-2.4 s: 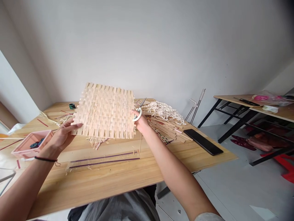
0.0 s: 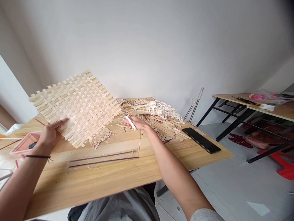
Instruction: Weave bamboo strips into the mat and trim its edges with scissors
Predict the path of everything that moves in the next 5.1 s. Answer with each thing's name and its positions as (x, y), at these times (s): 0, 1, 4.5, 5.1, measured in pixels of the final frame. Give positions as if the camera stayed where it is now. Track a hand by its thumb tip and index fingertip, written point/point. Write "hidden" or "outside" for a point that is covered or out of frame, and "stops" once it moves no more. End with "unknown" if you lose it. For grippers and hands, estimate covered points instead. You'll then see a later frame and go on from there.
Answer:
woven bamboo mat: (78, 109) (79, 111) (82, 116) (83, 116)

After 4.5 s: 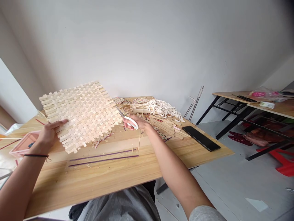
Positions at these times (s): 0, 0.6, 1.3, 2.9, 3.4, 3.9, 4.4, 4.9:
woven bamboo mat: (82, 115) (82, 115) (82, 115) (82, 116) (80, 114) (88, 119) stops
left hand: (67, 121)/(65, 118) (71, 121)/(69, 118) (72, 122)/(70, 119) (69, 121)/(67, 118) (70, 121)/(68, 118) (75, 123)/(74, 120) stops

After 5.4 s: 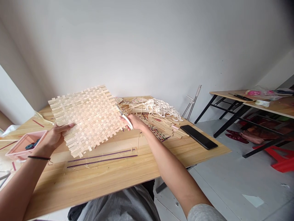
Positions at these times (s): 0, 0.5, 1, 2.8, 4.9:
woven bamboo mat: (87, 119) (87, 118) hidden (91, 122) (92, 125)

